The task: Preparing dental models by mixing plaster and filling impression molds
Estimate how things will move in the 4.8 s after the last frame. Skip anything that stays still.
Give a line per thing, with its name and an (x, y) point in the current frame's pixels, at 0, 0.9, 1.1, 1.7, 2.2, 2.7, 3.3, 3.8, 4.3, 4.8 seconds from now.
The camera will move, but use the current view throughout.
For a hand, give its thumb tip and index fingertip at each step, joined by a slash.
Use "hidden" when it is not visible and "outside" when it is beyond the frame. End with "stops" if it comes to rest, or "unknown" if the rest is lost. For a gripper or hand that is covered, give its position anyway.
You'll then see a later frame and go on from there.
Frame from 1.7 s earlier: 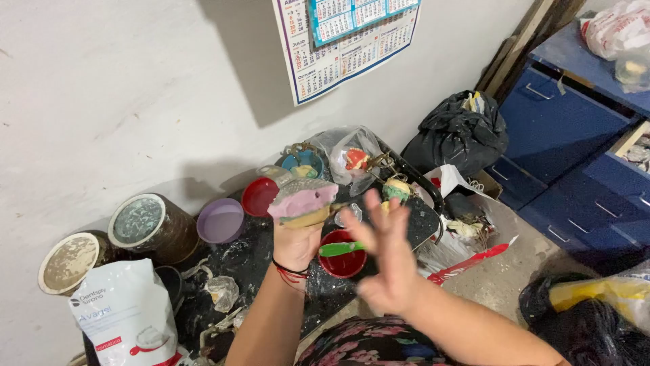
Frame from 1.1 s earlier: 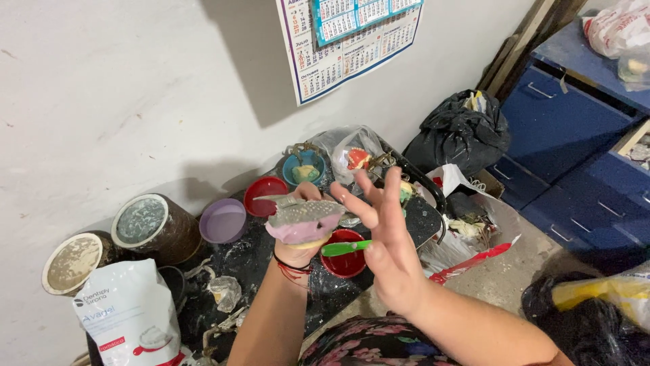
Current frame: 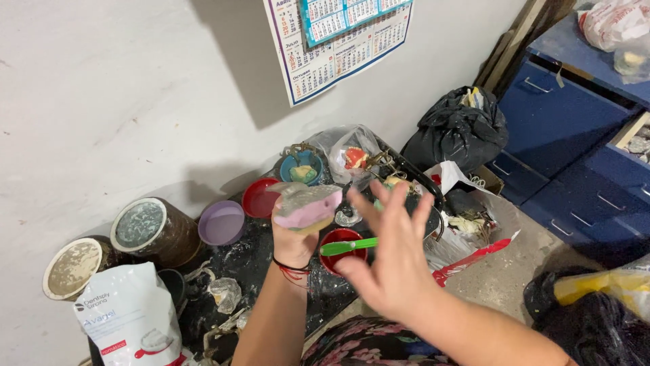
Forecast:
metal impression tray with pink paste on dental model: (308, 206) (309, 210) (323, 219) (322, 220) (325, 208) (355, 195) (344, 180) stops
left hand: (326, 222)/(305, 188) (331, 224)/(308, 189) (331, 224)/(318, 207) (335, 222)/(321, 205) (324, 213)/(312, 217) (320, 216)/(315, 223) (313, 218)/(314, 219) (320, 216)/(311, 219) stops
right hand: (344, 266)/(402, 189) (347, 319)/(390, 255) (342, 318)/(366, 274) (359, 323)/(376, 255) (341, 302)/(381, 231) (390, 259)/(433, 188) (340, 277)/(395, 198) (353, 269)/(410, 196) (352, 276)/(391, 222) (365, 259)/(404, 204)

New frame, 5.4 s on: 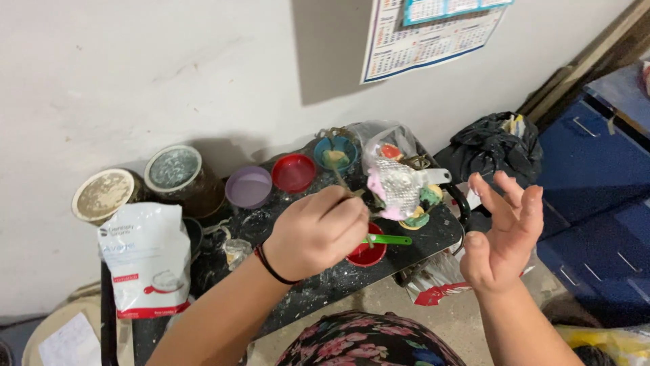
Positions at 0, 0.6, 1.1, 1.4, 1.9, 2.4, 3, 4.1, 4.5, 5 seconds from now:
metal impression tray with pink paste on dental model: (396, 189) (377, 227) (373, 211) (376, 207) (380, 205) (383, 215) (383, 215) (316, 195) (286, 230) (282, 230)
left hand: (361, 201)/(357, 218) (361, 240)/(352, 247) (362, 233)/(350, 243) (359, 217)/(348, 230) (361, 215)/(357, 227) (363, 221)/(355, 235) (357, 217)/(355, 232) (291, 220)/(290, 227) (281, 249)/(281, 253) (289, 257)/(292, 258)
right hand: (479, 236)/(536, 193) (413, 232)/(389, 183) (414, 253)/(386, 211) (430, 263)/(390, 230) (403, 261)/(401, 257) (432, 241)/(408, 208) (428, 241)/(419, 169) (442, 232)/(458, 182) (395, 264)/(393, 215) (396, 263)/(386, 223)

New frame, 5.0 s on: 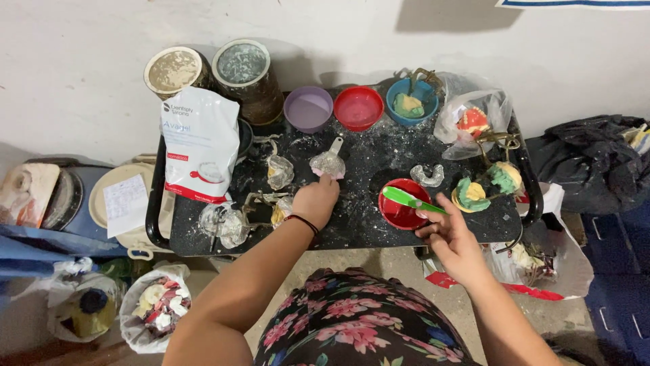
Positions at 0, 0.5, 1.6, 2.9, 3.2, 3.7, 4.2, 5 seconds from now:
red mixing bowl: (404, 204) (404, 204) (404, 204) (415, 211) (411, 205) (423, 209) stops
green spatula: (414, 201) (414, 201) (426, 196) (435, 207) (427, 201) (422, 222) (473, 230) (462, 246)
left hand: (326, 193)/(328, 194) (357, 197)/(357, 191) (425, 227)/(432, 171) (407, 232)/(429, 178) (398, 237)/(418, 170) (419, 233)/(434, 173) (416, 235)/(432, 174) (425, 235)/(437, 172)
right hand: (433, 239)/(440, 195) (413, 243)/(416, 198) (413, 235)/(455, 185) (422, 230)/(435, 205) (446, 212)/(441, 197) (429, 225)/(431, 246) (477, 258)/(480, 251) (477, 278)/(475, 256)

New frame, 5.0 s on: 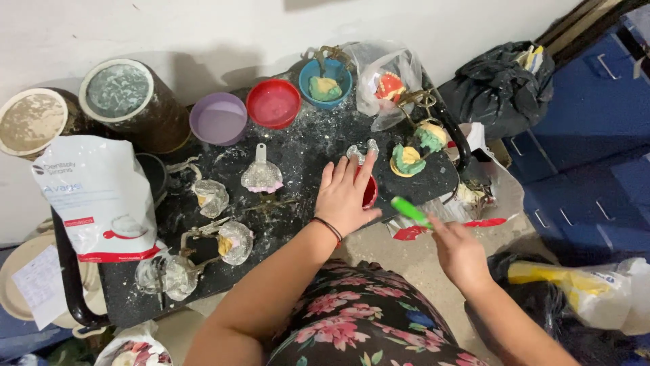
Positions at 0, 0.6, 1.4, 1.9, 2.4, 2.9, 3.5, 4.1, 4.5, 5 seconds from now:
red mixing bowl: (367, 191) (347, 187) (363, 204) (341, 173) (342, 176) (309, 186) (281, 214) (264, 212) (266, 247) (178, 300)
green spatula: (413, 213) (398, 167) (379, 178) (352, 208) (384, 192) (355, 179) (343, 210) (315, 204) (299, 201) (270, 199)
left hand: (377, 217)/(370, 153) (324, 189)/(323, 167) (365, 201)/(367, 168) (326, 192)/(331, 136) (320, 150)/(335, 140) (305, 174)/(296, 154) (237, 189)/(274, 179) (277, 201)/(254, 177) (250, 217)/(262, 205) (130, 298)/(177, 259)
right hand: (434, 238)/(427, 219) (390, 185)/(382, 187) (397, 174)/(380, 168) (362, 238)/(351, 226) (410, 197)/(394, 189) (383, 185)/(375, 169) (358, 210)/(349, 198) (342, 210)/(331, 200) (323, 198)/(310, 189) (289, 210)/(292, 201)

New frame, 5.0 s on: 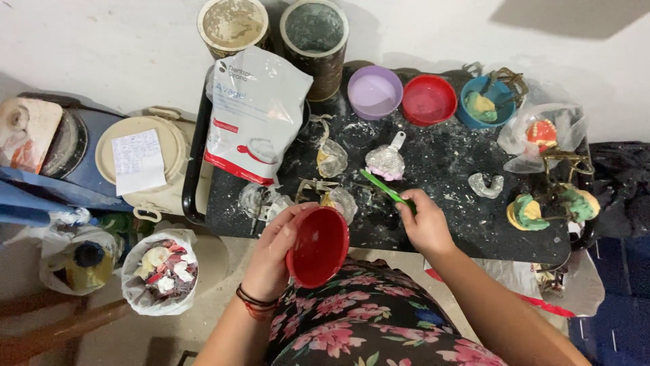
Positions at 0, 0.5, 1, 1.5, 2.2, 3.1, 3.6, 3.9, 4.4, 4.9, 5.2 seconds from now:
red mixing bowl: (318, 245) (305, 233) (296, 234) (295, 235) (290, 247) (299, 243) (392, 209) (451, 207) (451, 210) (448, 209) (447, 206)
green spatula: (386, 189) (386, 182) (402, 163) (376, 157) (359, 163) (383, 149) (476, 212) (509, 218) (472, 193) (473, 214) (487, 220)
left hand: (292, 224)/(317, 207) (284, 209)/(310, 193) (276, 210)/(303, 192) (275, 212)/(299, 194) (273, 229)/(294, 207) (275, 222)/(302, 201) (371, 186)/(385, 178) (434, 193)/(434, 186) (433, 217)/(426, 198) (430, 220)/(417, 201) (440, 215)/(438, 192)
right hand: (400, 207)/(405, 200) (399, 199)/(401, 194) (421, 177)/(423, 168) (393, 152)/(390, 153) (369, 153)/(375, 158) (402, 151)/(397, 152) (476, 240)/(466, 234) (501, 238)/(489, 221) (478, 220)/(491, 198) (484, 235)/(489, 212) (504, 237)/(509, 232)

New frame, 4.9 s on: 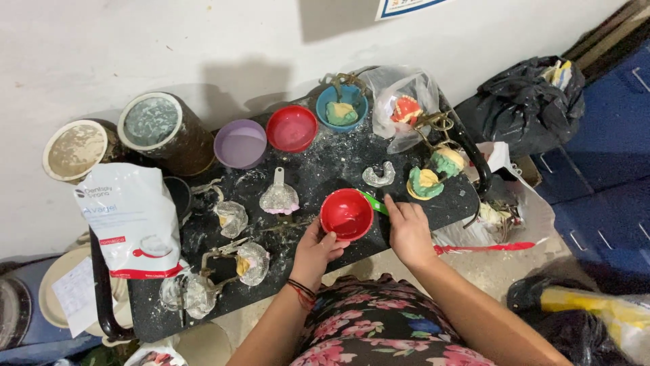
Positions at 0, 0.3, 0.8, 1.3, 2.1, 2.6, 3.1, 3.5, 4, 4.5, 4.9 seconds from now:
yellow dental model with silver-white impression: (231, 219) (231, 219) (231, 219) (231, 219) (231, 219) (231, 219) (231, 219) (231, 219) (230, 233) (230, 258) (274, 260)
left hand: (333, 231)/(323, 216) (325, 229)/(318, 208) (386, 192)/(387, 217) (466, 234)/(465, 194) (451, 238)/(473, 201) (417, 281)/(408, 253) (282, 308)/(277, 282) (192, 301)/(191, 287) (254, 217)/(239, 193) (229, 265)/(246, 220) (264, 263)/(266, 223)
right hand: (394, 218)/(386, 197) (400, 216)/(403, 209) (422, 202)/(444, 216) (502, 208)/(457, 206) (475, 196)/(450, 197) (392, 261)/(379, 200) (319, 229)/(324, 226) (279, 234)/(295, 243) (289, 260)/(292, 252) (286, 264)/(291, 220) (276, 275)/(283, 248)

